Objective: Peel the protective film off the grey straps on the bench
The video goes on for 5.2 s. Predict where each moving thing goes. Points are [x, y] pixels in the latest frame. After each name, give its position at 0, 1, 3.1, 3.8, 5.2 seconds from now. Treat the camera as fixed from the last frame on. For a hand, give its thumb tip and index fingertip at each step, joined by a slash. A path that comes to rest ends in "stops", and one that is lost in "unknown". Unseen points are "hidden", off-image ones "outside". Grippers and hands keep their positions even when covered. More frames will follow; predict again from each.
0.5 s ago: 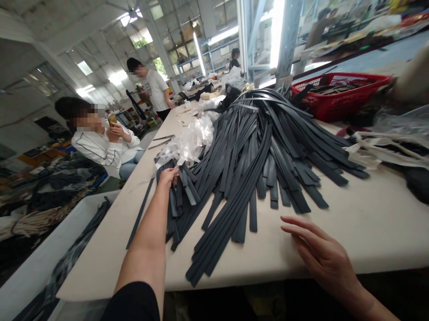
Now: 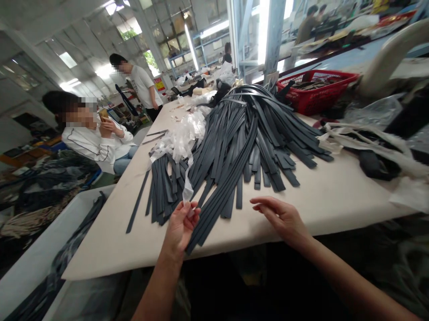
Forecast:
clear plastic film sleeve: [188, 178] [212, 187] [222, 176] [222, 184] [223, 203]
dark grey strap: hidden hidden [318, 269] [327, 267] [314, 289]
left hand: [190, 201]/[187, 203] [238, 246]/[240, 242] [258, 193]/[258, 196] [253, 217]/[254, 216] [294, 271]/[295, 269]
right hand: [259, 205]/[251, 202] [217, 210]/[208, 197] outside [324, 265]/[313, 274] [337, 310]/[329, 313]

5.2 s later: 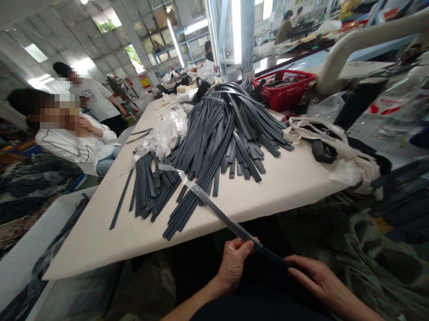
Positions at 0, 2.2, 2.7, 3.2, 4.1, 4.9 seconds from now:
clear plastic film sleeve: [200, 193] [224, 221] [232, 217] [265, 245] [250, 270] [259, 270]
dark grey strap: [271, 255] [248, 236] [252, 232] [282, 259] [258, 275] [260, 273]
left hand: [255, 242]/[258, 241] [283, 255]/[282, 248] [247, 226]/[247, 215] [229, 212]/[230, 207] [168, 197]/[171, 188] [260, 236]/[264, 249]

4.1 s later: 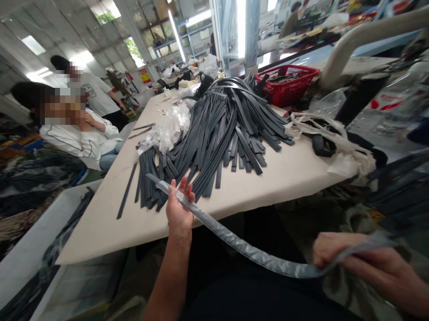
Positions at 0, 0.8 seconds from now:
clear plastic film sleeve: [251, 253] [260, 251]
left hand: [174, 188]/[177, 180] [261, 222]/[264, 235]

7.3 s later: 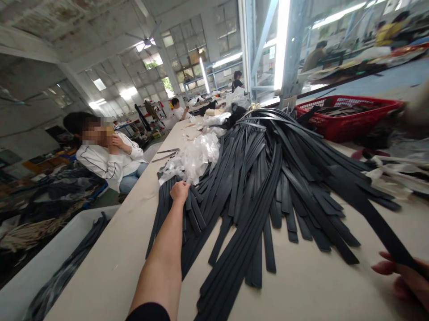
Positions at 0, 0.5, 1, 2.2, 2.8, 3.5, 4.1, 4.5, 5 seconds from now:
dark grey strap: hidden [414, 252] hidden [338, 280] outside outside outside outside outside
clear plastic film sleeve: [186, 177] [200, 194] [214, 233] [261, 244] [263, 252] [289, 267] [287, 263] [306, 278] [322, 286]
clear plastic film sleeve: hidden [196, 189] [208, 228] [256, 269] stops
left hand: [190, 184]/[187, 185] [200, 215]/[200, 218] [218, 263]/[221, 275] outside/[266, 310] [318, 303]/[306, 303] outside outside outside outside

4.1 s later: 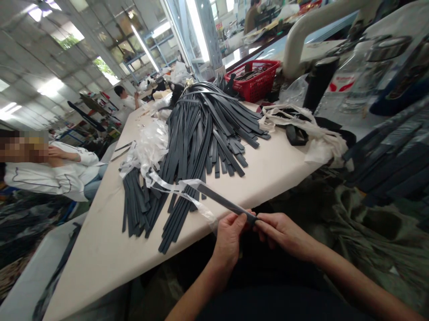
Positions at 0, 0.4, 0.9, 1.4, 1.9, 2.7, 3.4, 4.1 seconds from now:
dark grey strap: [247, 216] [252, 220] [252, 220] [254, 223] [207, 161] [233, 194] [236, 200] [230, 197]
clear plastic film sleeve: [198, 185] [208, 189] [219, 190] [223, 196] [159, 106] [202, 164] [211, 171] [220, 181]
left hand: [244, 212]/[248, 212] [240, 210]/[245, 209] [253, 220]/[258, 216] [259, 230]/[266, 227] [170, 114]/[176, 112] [229, 186]/[234, 188] [239, 198]/[246, 199] [236, 204]/[242, 206]
right hand: [254, 223]/[257, 235] [265, 230]/[267, 243] [266, 234]/[266, 246] [271, 242]/[275, 258] [210, 172]/[201, 169] [247, 210]/[253, 223] [252, 219]/[257, 231] [251, 219]/[238, 216]

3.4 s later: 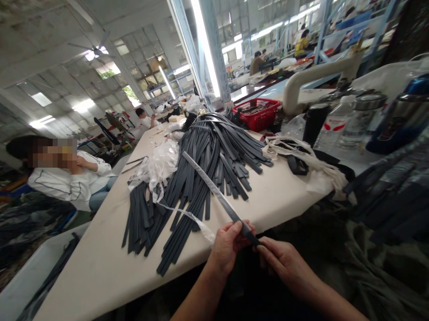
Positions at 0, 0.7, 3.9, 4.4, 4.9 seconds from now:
clear plastic film sleeve: [216, 191] [224, 201] hidden hidden hidden
right hand: [254, 243]/[259, 258] [252, 242]/[240, 238] unknown

